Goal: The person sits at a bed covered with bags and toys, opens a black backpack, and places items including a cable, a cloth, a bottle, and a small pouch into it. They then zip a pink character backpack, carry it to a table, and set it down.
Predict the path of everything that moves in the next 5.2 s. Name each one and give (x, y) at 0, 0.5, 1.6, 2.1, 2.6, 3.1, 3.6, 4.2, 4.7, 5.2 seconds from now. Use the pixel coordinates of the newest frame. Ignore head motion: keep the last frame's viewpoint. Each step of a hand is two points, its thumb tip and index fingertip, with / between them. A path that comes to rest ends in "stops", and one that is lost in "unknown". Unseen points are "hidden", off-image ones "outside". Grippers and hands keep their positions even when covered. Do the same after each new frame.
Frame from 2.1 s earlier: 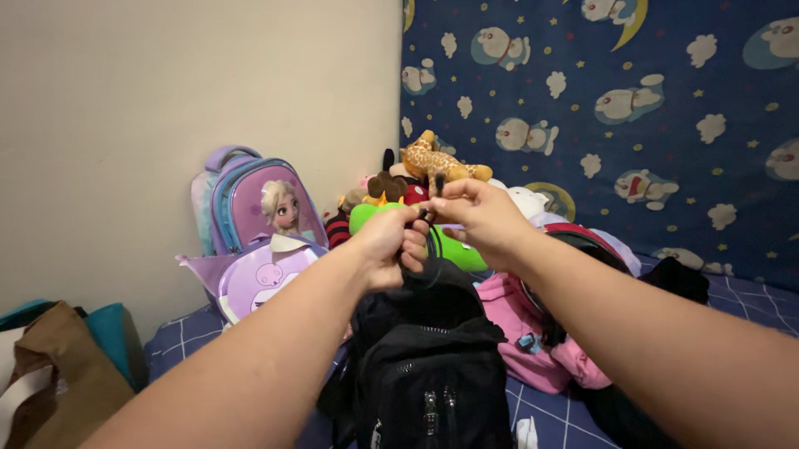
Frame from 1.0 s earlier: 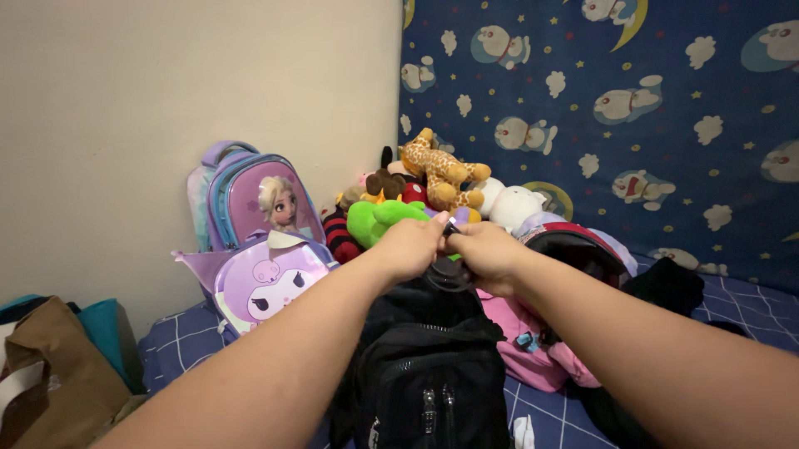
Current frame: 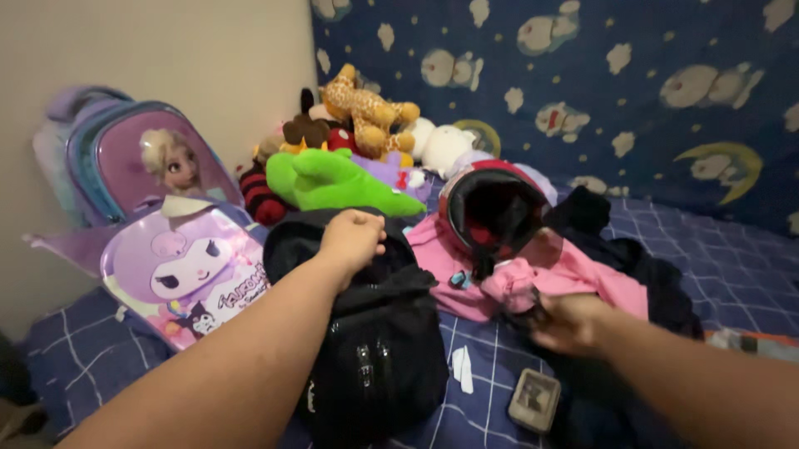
black coiled cable: (524, 312) (553, 398) hidden hidden hidden hidden (522, 367) (522, 367) (522, 367) hidden
black wallet with gold clasp: hidden hidden hidden hidden (350, 212) (344, 159) (350, 147) (384, 151) (493, 215) (534, 372)
black backpack: (365, 331) (365, 331) (354, 318) (342, 309) (368, 322) (368, 322) (368, 322) (368, 322) (368, 322) (368, 332)
left hand: (382, 218)/(383, 226) (352, 234)/(352, 236) (350, 339)/(345, 342) (338, 333)/(325, 339) (314, 250)/(310, 271) (293, 127)/(305, 145) (288, 133)/(308, 161) (326, 103)/(332, 122) (376, 229)/(354, 248) (370, 346)/(346, 361)
right hand: (534, 296)/(528, 299) (569, 383)/(568, 389) (351, 316)/(347, 306) (349, 324)/(337, 311) (393, 181)/(393, 175) (422, 165)/(404, 163) (419, 129)/(414, 137) (443, 151)/(428, 162) (491, 183)/(512, 152) (521, 349)/(530, 323)

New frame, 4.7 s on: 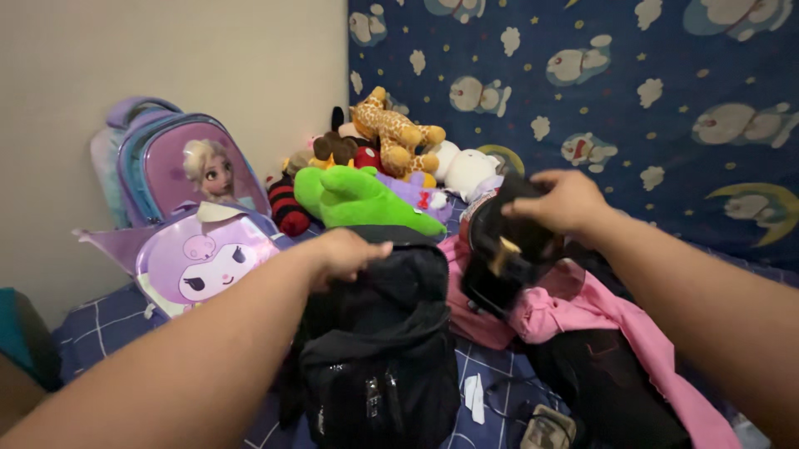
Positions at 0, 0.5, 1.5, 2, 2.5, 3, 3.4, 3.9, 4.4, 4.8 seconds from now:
black wallet with gold clasp: (509, 247) (542, 412) hidden hidden (525, 391) stops
bunch of receipts and banknotes: hidden hidden (356, 359) (376, 340) (335, 213) (360, 179) (460, 201) (577, 416) (548, 386) (548, 386)
left hand: (394, 249)/(371, 266) (377, 364)/(352, 377) (383, 418)/(333, 377) (392, 417)/(340, 364) (335, 207)/(361, 215) (341, 174)/(361, 175) (399, 180)/(422, 193) (396, 254)/(409, 261) (348, 350)/(332, 346) (358, 417)/(361, 414)
right hand: (511, 215)/(535, 186) (531, 387)/(543, 361) (391, 383)/(378, 380) (398, 339)/(392, 333) (395, 205)/(389, 201) (404, 181)/(408, 171) (480, 202)/(468, 197) (588, 405)/(580, 395) (488, 286)/(493, 283) (408, 391)/(398, 397)

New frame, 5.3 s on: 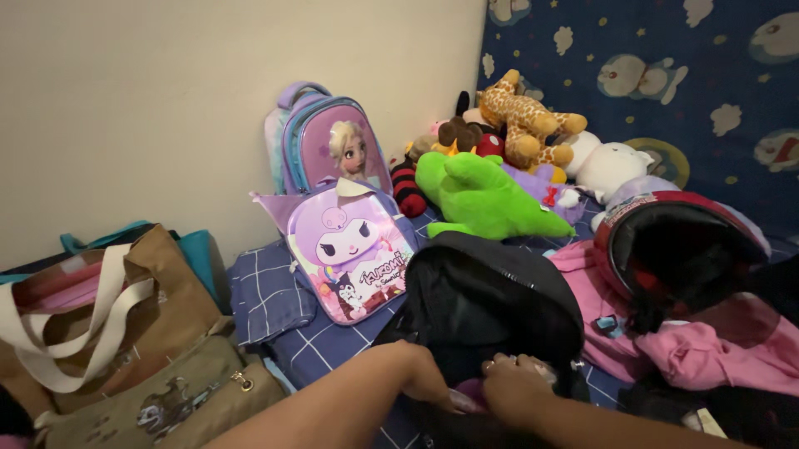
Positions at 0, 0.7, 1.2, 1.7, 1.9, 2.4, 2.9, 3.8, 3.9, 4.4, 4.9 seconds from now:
small pink tube: hidden (545, 195) (546, 222) (701, 386) outside outside stops
clear bottle with pink cap: hidden hidden hidden hidden hidden hidden hidden (495, 356) (497, 358) (509, 368) (518, 244)
left hand: (465, 413)/(416, 382) (465, 190)/(467, 193) (447, 175)/(453, 180) (490, 265)/(492, 265) (488, 283)/(489, 283) (542, 392)/(552, 391) (510, 396)/(526, 397) (468, 323)/(476, 316) (455, 315)/(460, 312) (461, 310)/(465, 311) (502, 223)/(516, 237)
right hand: (480, 399)/(487, 386) (540, 170)/(524, 182) (536, 191)/(522, 200) (671, 302)/(668, 315) (703, 415)/(702, 430) (579, 318)/(581, 327) (491, 383)/(487, 385) (499, 354)/(491, 336) (496, 361)/(489, 345) (509, 376)/(501, 367) (534, 221)/(513, 206)

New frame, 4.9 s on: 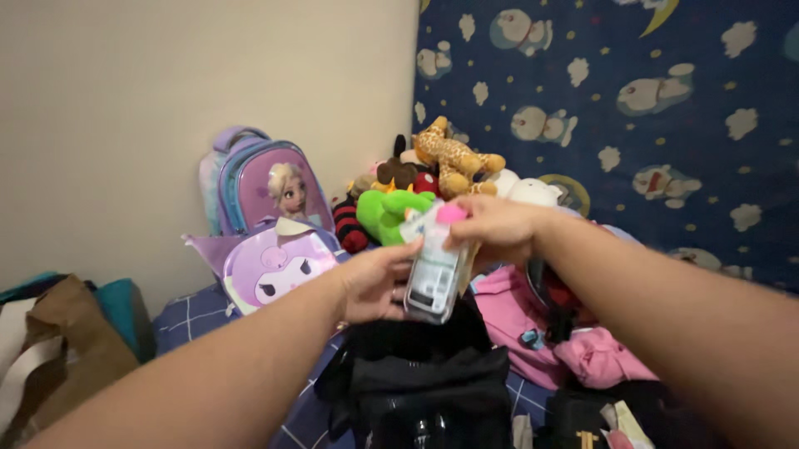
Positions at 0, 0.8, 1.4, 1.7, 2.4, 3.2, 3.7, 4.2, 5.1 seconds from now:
clear bottle with pink cap: (437, 266) (440, 174) (418, 194) (438, 196) (435, 169) (469, 195) (687, 414) (656, 425) (656, 425)
black backpack: (424, 372) (424, 372) (424, 372) (424, 372) (424, 372) (424, 372) (424, 372) (424, 372) (426, 352)
left hand: (421, 248)/(437, 259) (435, 165)/(426, 170) (409, 178)/(437, 184) (426, 165)/(473, 199) (421, 148)/(448, 166) (470, 204)/(473, 188) (517, 291)/(521, 288) (464, 299)/(467, 303) (428, 419)/(424, 427)
right hand: (446, 244)/(431, 232) (449, 178)/(445, 172) (444, 149)/(441, 168) (449, 168)/(442, 175) (478, 194)/(460, 199) (476, 212)/(477, 224) (668, 428)/outside (635, 406)/(649, 414) (444, 428)/(429, 393)

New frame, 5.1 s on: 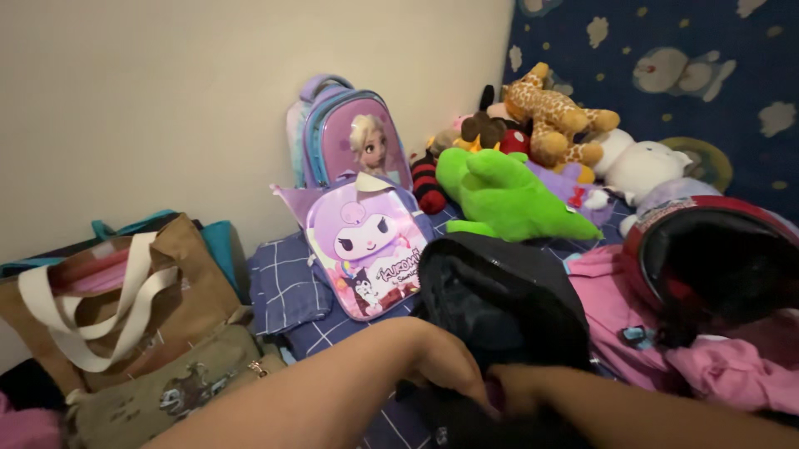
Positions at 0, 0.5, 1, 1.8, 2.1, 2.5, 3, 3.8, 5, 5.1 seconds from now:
small purple pouch: (494, 393) (485, 275) (540, 147) (604, 152) (592, 172) (697, 346) outside stops
white-framed sunglasses: hidden hidden hidden hidden hidden hidden hidden (455, 367) (479, 169) (485, 150)
left hand: (496, 417)/(486, 419) (468, 261)/(455, 256) (512, 132)/(503, 129) (534, 132)/(518, 126) (531, 154)/(517, 144) (473, 249)/(469, 235) (448, 364)/(445, 324) (455, 396)/(450, 326) (449, 149)/(455, 150) (449, 139)/(455, 143)
right hand: (501, 414)/(487, 375) (503, 268)/(517, 261) (579, 149)/(567, 147) (615, 135)/(607, 129) (601, 157)/(589, 149) (723, 343)/(708, 335) (664, 336)/(677, 346) (490, 396)/(478, 394) (594, 242)/(577, 225) (594, 252)/(579, 241)

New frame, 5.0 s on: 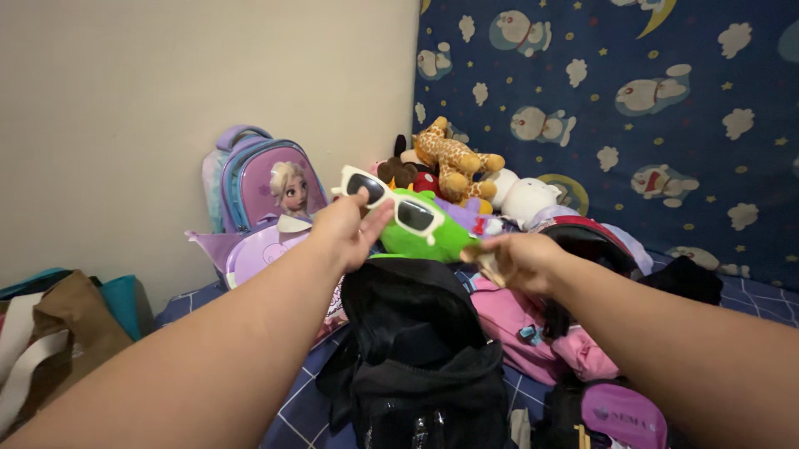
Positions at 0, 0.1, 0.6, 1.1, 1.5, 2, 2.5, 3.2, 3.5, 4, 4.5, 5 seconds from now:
white-framed sunglasses: (390, 203) (393, 188) (444, 182) (458, 171) (526, 254) (662, 426) outside hidden hidden hidden hidden hidden
black sunglasses: hidden hidden hidden hidden hidden hidden hidden hidden hidden (416, 319) (453, 214) (447, 211)
left hand: (365, 190)/(371, 191) (365, 181)/(371, 185) (415, 182)/(414, 182) (406, 159)/(404, 158) (427, 221)/(429, 210) (536, 346)/(534, 350) (442, 311)/(439, 313) (399, 363)/(367, 345) (406, 368)/(392, 366) (405, 315)/(394, 329) (417, 220)/(424, 238) (417, 206)/(400, 192)
right hand: (494, 258)/(479, 246) (494, 266)/(482, 259) (491, 178)/(496, 193) (507, 166)/(502, 182) (561, 230)/(581, 239) (714, 427)/(714, 425) (589, 319)/(606, 317) (451, 402)/(439, 381) (467, 427)/(455, 419) (434, 338)/(427, 320) (475, 220)/(459, 209) (497, 213)/(497, 205)

